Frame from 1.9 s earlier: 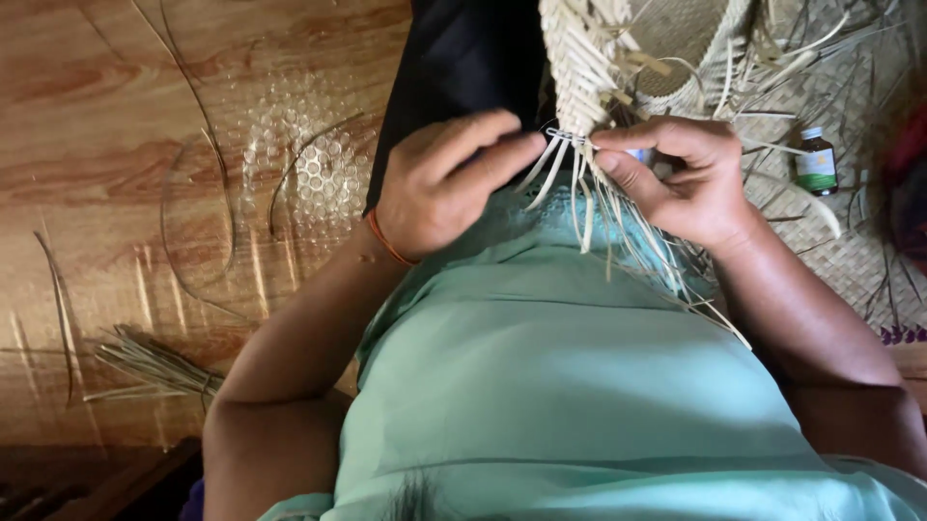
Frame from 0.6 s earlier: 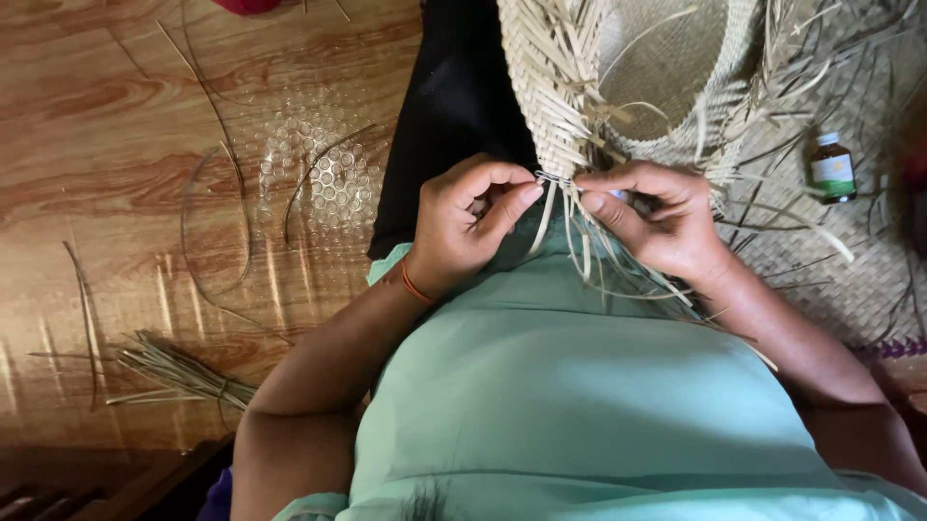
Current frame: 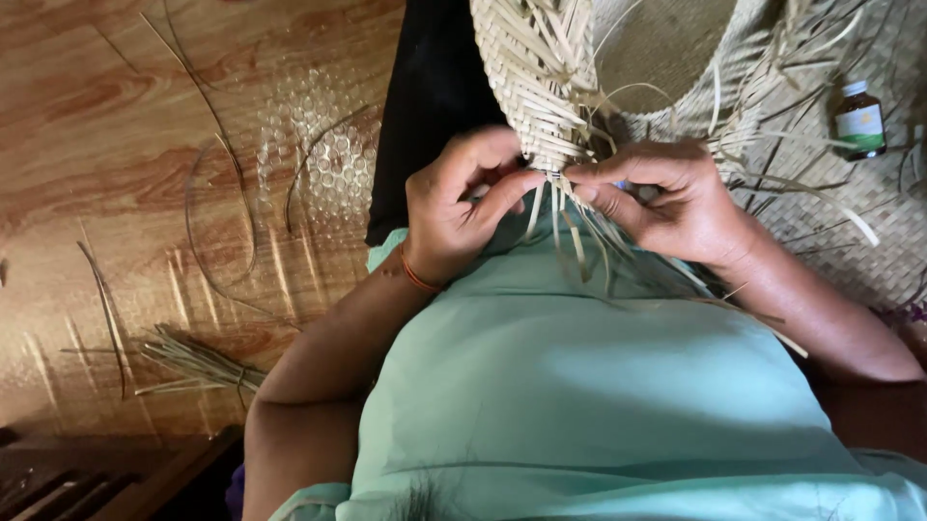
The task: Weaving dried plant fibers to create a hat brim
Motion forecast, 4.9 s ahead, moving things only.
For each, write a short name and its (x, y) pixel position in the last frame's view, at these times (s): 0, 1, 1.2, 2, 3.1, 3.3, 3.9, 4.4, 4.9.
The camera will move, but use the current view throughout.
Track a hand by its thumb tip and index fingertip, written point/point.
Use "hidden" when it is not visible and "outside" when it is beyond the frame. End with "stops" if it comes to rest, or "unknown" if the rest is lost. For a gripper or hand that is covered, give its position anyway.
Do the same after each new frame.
woven straw hat: (626, 62) (612, 78) (617, 76) (625, 48) outside outside outside outside outside
white-handled metal weaving tool: (594, 179) (597, 189) (581, 174) (597, 161) (589, 171) (573, 160) (558, 163) (616, 126) (559, 128)
left hand: (536, 173)/(518, 142) (539, 188)/(528, 210) (538, 169)/(510, 196) (529, 131)/(525, 178) (521, 145)/(509, 169) (532, 142)/(505, 180) (508, 131)/(487, 168) (603, 62)/(591, 69) (487, 56)/(476, 68)
right hand: (581, 189)/(576, 176) (581, 201)/(578, 183) (595, 187)/(575, 166) (641, 186)/(605, 169) (614, 190)/(596, 165) (605, 185)/(585, 178) (586, 187)/(556, 167) (610, 163)/(615, 105) (585, 165)/(570, 125)

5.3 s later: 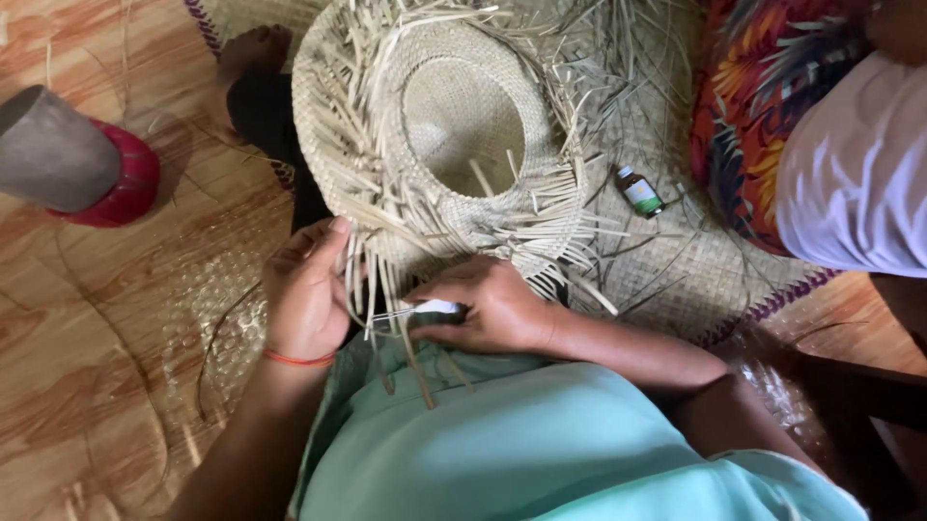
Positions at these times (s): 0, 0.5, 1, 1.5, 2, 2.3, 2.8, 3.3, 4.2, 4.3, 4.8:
woven straw hat: (440, 133) (427, 174) (431, 174) (434, 171) (437, 151) (433, 135) (430, 140) (430, 153) (427, 154) stops
white-handled metal weaving tool: (420, 308) (443, 290) (422, 223) (408, 233) (400, 237) (387, 243) (381, 237) (386, 233) stops
left hand: (346, 220)/(341, 230) (347, 235)/(346, 229) (358, 245)/(357, 234) (346, 249)/(352, 252) (351, 246)/(355, 255) (348, 248)/(349, 248) (332, 247)/(344, 255) (338, 255)/(345, 255) (342, 260)/(354, 272) (328, 250)/(340, 265) (337, 274)/(346, 265)
right hand: (415, 338)/(413, 302) (420, 294)/(415, 281) (391, 252)/(407, 249) (387, 254)/(401, 256) (391, 258)/(395, 256) (378, 265)/(386, 263) (371, 257)/(377, 255) (371, 252)/(378, 251) (373, 255)/(382, 255) stops

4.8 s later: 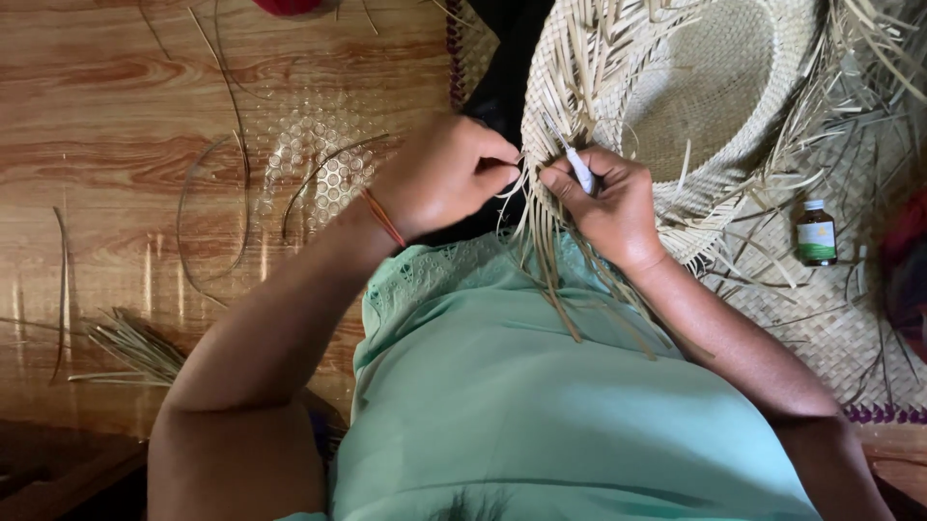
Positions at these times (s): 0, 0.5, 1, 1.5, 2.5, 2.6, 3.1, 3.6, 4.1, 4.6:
woven straw hat: (669, 95) (667, 105) (665, 111) (657, 112) (656, 114) (656, 115) (658, 114) (671, 116) (673, 123) (679, 125)
white-handled metal weaving tool: (574, 159) (567, 165) (570, 167) (567, 168) (577, 170) (577, 171) (584, 177) (613, 177) (590, 198) (591, 201)
left hand: (507, 179)/(516, 174) (506, 154)/(494, 152) (494, 133)/(481, 168) (500, 161)/(499, 177) (515, 159)/(499, 174) (515, 153)/(496, 162) (528, 168)/(497, 192) (537, 155)/(542, 167) (540, 158)/(536, 182) (540, 156)/(532, 190)
right hand: (542, 178)/(554, 180) (540, 181)/(550, 183) (542, 180)/(550, 184) (543, 186)/(550, 192) (565, 197)/(571, 199) (563, 197)/(570, 201) (573, 203)/(580, 205) (589, 202)/(598, 179) (611, 218)/(589, 206) (616, 220)/(591, 211)

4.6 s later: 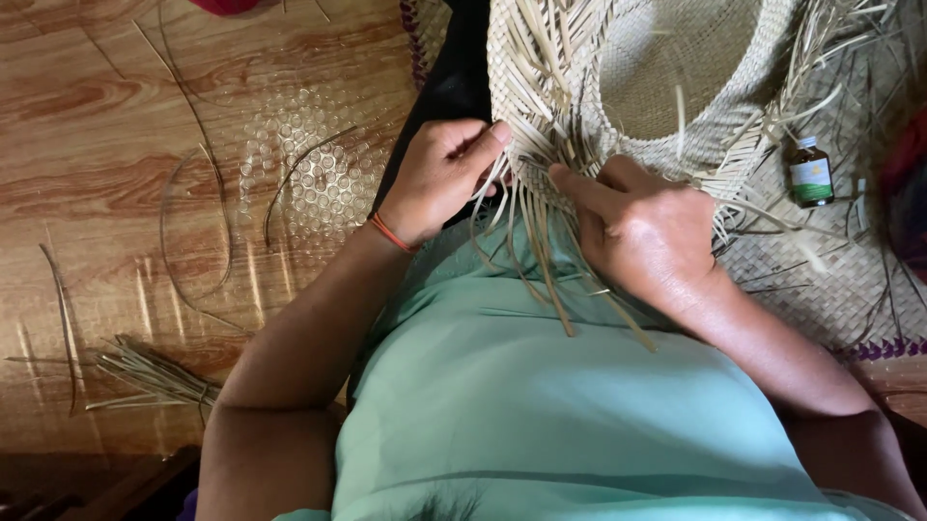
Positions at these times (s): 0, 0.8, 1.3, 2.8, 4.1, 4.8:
white-handled metal weaving tool: (559, 174) (566, 176) (585, 182) (577, 181) (591, 176) (594, 189)
left hand: (502, 132)/(500, 168) (538, 142)/(513, 167) (546, 152)/(527, 170) (532, 141)/(521, 174) (536, 182)/(541, 163) (539, 172)/(526, 126)
right hand: (588, 190)/(560, 183) (577, 191)/(562, 175) (590, 198)/(582, 180) (581, 197)/(569, 183) (589, 192)/(591, 176) (578, 200)/(583, 182)

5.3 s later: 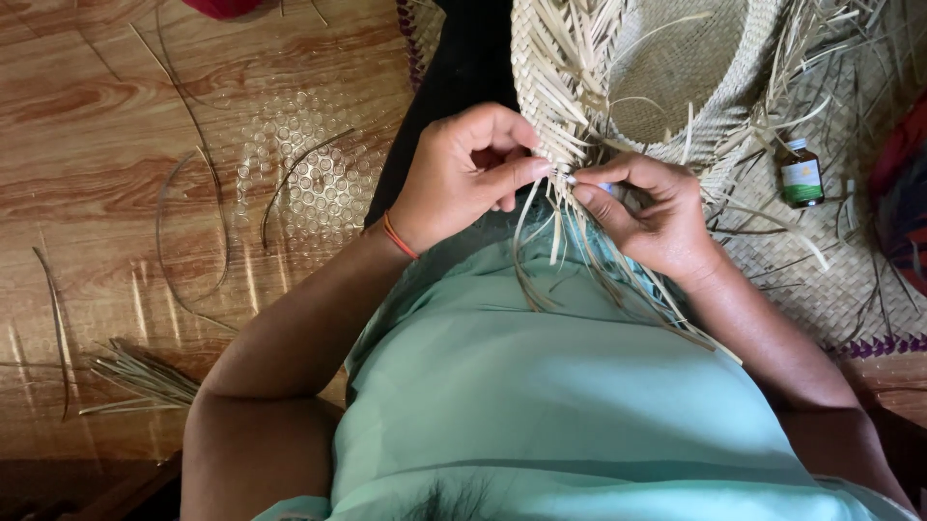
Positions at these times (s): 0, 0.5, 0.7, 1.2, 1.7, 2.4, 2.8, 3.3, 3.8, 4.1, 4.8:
woven straw hat: (645, 75) (640, 77) (640, 78) (643, 78) (647, 83) (644, 87) (635, 87) stops
white-handled metal weaving tool: (594, 184) (589, 186) (573, 180) (566, 171) (649, 150) hidden hidden (571, 180) (566, 182) (591, 190) (589, 191)
left hand: (541, 167)/(536, 142) (543, 171)/(520, 187) (545, 175)/(517, 197) (540, 158)/(506, 190) (529, 148)/(497, 183) (524, 156)/(499, 191) (518, 154)/(516, 179) (515, 155)/(507, 182) (545, 152)/(522, 181) (543, 146)/(521, 173) (537, 147)/(522, 181)
right hand: (577, 195)/(581, 181) (572, 195)/(568, 178) (576, 192)/(561, 178) (601, 192)/(568, 173) (657, 179)/(658, 148) (655, 106)/(626, 79) (663, 197)/(655, 195) (606, 201)/(574, 179) (588, 197)/(567, 187) (572, 195)/(573, 181) (588, 191)/(574, 191)

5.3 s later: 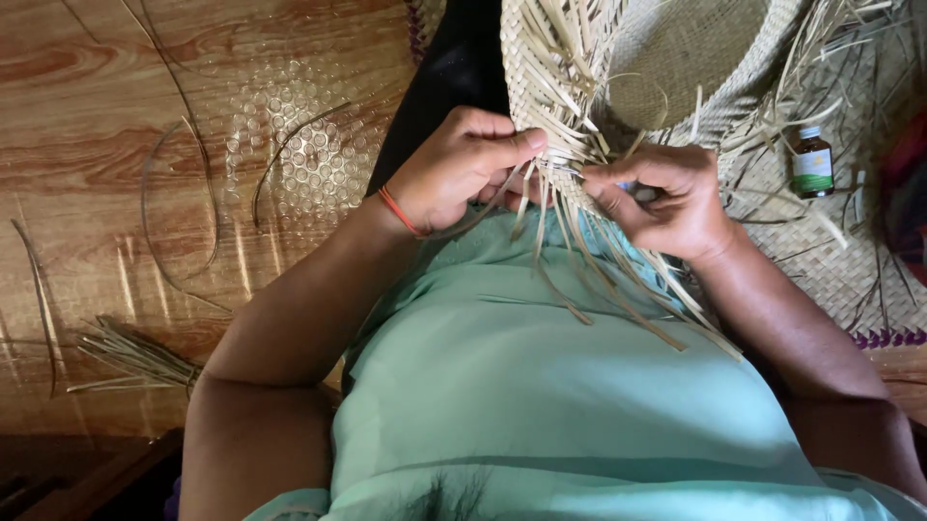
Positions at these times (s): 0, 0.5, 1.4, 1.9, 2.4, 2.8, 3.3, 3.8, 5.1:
woven straw hat: (649, 69) (681, 51) (681, 45) (678, 48) (671, 54) (668, 56) (662, 63) (664, 63) (657, 68)
white-handled metal weaving tool: (603, 179) (621, 147) (619, 149) (615, 157) (607, 169) (615, 172) (615, 184) (618, 187) (661, 195)
left hand: (549, 133)/(523, 165) (538, 122)/(550, 91) (558, 146)/(566, 128) (552, 142)/(556, 128) (577, 134)/(588, 135) (569, 157)/(557, 136) (548, 179)/(529, 165) (537, 129)/(515, 123) (545, 141)/(512, 177)
right hand: (590, 182)/(590, 175) (616, 159)/(618, 143) (613, 162)/(617, 144) (605, 170)/(609, 155) (594, 181)/(598, 166) (606, 183)/(606, 168) (599, 201)/(598, 179) (604, 205)/(602, 182) (706, 219)/(671, 204)

